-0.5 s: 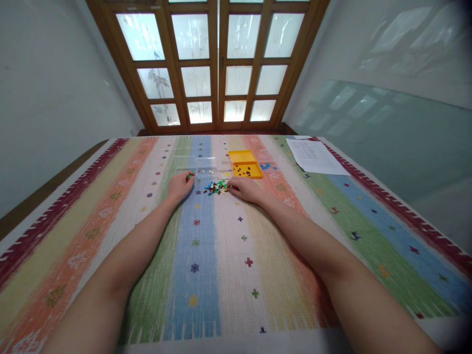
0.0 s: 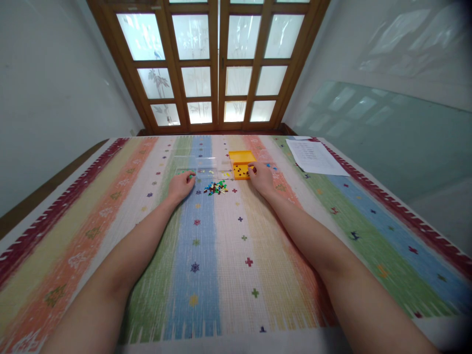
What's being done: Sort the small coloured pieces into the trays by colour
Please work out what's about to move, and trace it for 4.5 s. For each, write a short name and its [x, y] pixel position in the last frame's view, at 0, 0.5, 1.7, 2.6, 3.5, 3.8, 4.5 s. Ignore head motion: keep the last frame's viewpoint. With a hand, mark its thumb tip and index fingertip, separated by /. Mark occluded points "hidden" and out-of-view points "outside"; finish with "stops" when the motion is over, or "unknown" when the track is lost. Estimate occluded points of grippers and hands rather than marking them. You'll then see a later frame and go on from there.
small dark brown piece: hidden [229, 187] [248, 169] hidden hidden hidden hidden
small yellow piece: hidden hidden hidden [226, 183] [231, 172] [231, 173] hidden
small white piece: hidden hidden hidden hidden hidden [207, 184] [212, 175]
left hand: [194, 178]/[195, 176] [195, 178]/[198, 178] [205, 185]/[207, 185] [206, 186]/[208, 185] [207, 188]/[210, 187] [206, 187]/[209, 186] [212, 178]/[212, 179]
right hand: [250, 169]/[248, 168] [230, 189]/[230, 189] [250, 169]/[249, 170] [227, 185]/[228, 186] [232, 175]/[231, 175] [232, 175]/[231, 176] [232, 178]/[230, 179]

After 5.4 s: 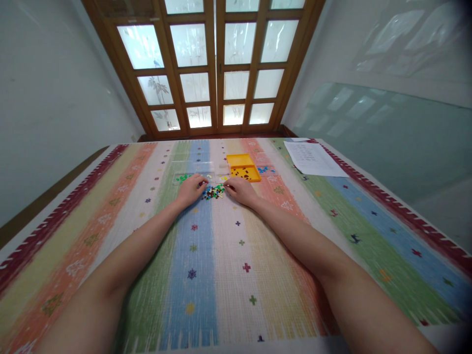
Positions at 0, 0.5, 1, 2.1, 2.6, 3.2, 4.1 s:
small blue piece: hidden hidden [217, 190] [259, 164] hidden hidden hidden
left hand: [207, 184]/[209, 184] [203, 193]/[206, 193] [214, 190]/[215, 190] [201, 189]/[203, 190] [208, 196]/[210, 198] stops
right hand: [226, 187]/[224, 188] [226, 187]/[223, 188] [219, 191]/[217, 190] [257, 167]/[255, 167] [234, 180]/[232, 181] stops

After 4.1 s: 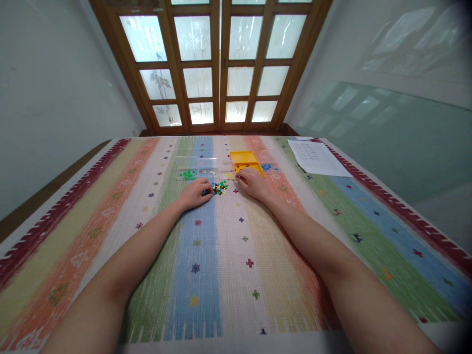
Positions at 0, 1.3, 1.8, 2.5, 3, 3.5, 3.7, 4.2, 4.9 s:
small green piece: [212, 190] [186, 170] hidden hidden hidden hidden hidden hidden hidden
small green piece: hidden hidden hidden hidden hidden [218, 185] [199, 173] [186, 171] hidden
left hand: [211, 194]/[212, 195] [185, 174]/[187, 172] [188, 175]/[191, 174] [215, 188]/[217, 188] [218, 188]/[219, 187] [216, 186]/[216, 186] [198, 175]/[199, 174] [187, 173]/[187, 174] [206, 195]/[208, 197]
right hand: [238, 179]/[236, 180] [235, 181]/[233, 182] [233, 184]/[230, 184] [230, 185]/[229, 186] [222, 187]/[226, 188] [223, 184]/[225, 187] [226, 183]/[227, 185] stops

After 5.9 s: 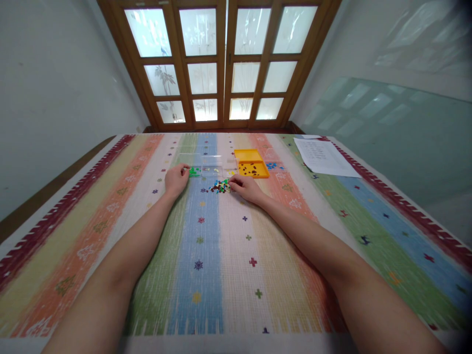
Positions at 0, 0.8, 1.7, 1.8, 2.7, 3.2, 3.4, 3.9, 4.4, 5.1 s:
small green piece: hidden [218, 188] [190, 168] [189, 168] hidden hidden hidden hidden hidden hidden
small dark brown piece: hidden hidden hidden hidden [224, 190] [248, 168] [253, 166] hidden hidden hidden
left hand: [187, 171]/[189, 169] [217, 193]/[217, 194] [189, 170]/[189, 172] [188, 171]/[188, 172] [204, 178]/[205, 178] [207, 186]/[208, 187] [204, 189]/[209, 189] [205, 193]/[210, 192] [210, 190]/[213, 190] [224, 188]/[223, 189]
right hand: [230, 184]/[230, 187] [231, 184]/[230, 187] [230, 186]/[228, 188] [228, 187]/[226, 190] [225, 193]/[225, 193] [248, 169]/[247, 171] [253, 167]/[251, 169] [247, 170]/[246, 172] [239, 177]/[237, 178] [228, 189]/[224, 191]

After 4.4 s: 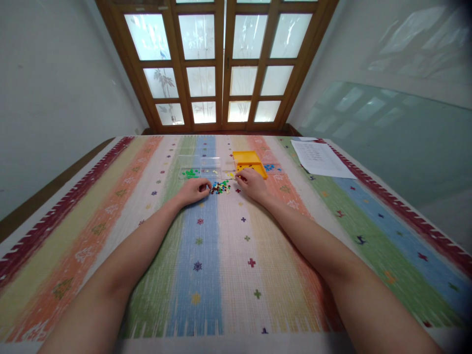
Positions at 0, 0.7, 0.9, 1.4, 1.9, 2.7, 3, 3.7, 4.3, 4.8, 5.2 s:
small dark brown piece: hidden [223, 188] [226, 188] [251, 167] hidden hidden hidden hidden hidden hidden hidden
small dark brown piece: hidden hidden hidden hidden hidden [220, 193] [221, 192] [246, 170] hidden hidden hidden
small dark brown piece: hidden hidden hidden hidden hidden hidden hidden hidden hidden [222, 195] [248, 169]
left hand: [209, 191]/[212, 191] [222, 190]/[222, 191] [222, 188]/[221, 190] [210, 185]/[211, 187] [209, 189]/[211, 189] [211, 189]/[213, 191] [214, 191]/[215, 191] [216, 195]/[218, 195] [218, 195]/[220, 196] [213, 188]/[213, 189] [208, 190]/[213, 190]
right hand: [237, 178]/[236, 179] [226, 191]/[223, 193] [228, 188]/[227, 190] [252, 169]/[252, 170] [238, 177]/[238, 179] [224, 196]/[222, 196] [225, 194]/[223, 195] [248, 171]/[246, 168] [230, 186]/[227, 186] [224, 198]/[223, 199] [249, 170]/[248, 171]

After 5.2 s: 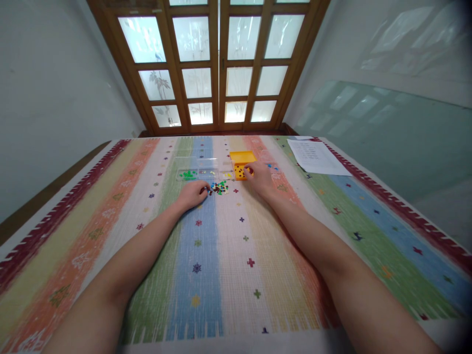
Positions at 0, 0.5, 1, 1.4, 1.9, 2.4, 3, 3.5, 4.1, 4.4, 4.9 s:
small blue piece: hidden hidden hidden hidden [220, 189] [226, 186] [270, 163] hidden hidden hidden hidden
left hand: [206, 191]/[211, 191] [205, 193]/[210, 191] [206, 193]/[211, 192] [215, 188]/[216, 189] [219, 191]/[220, 192] [218, 189]/[220, 191] [205, 186]/[208, 186] [209, 190]/[213, 186] [213, 189]/[215, 185] [219, 186]/[220, 183] [222, 189]/[223, 187]
right hand: [246, 170]/[245, 171] [265, 163]/[263, 161] [249, 168]/[247, 165] [228, 184]/[225, 183] [222, 192]/[221, 193] [227, 187]/[226, 189] [271, 159]/[271, 164] [235, 178]/[235, 179] [231, 182]/[230, 184] [226, 187]/[224, 185] [225, 188]/[224, 188]

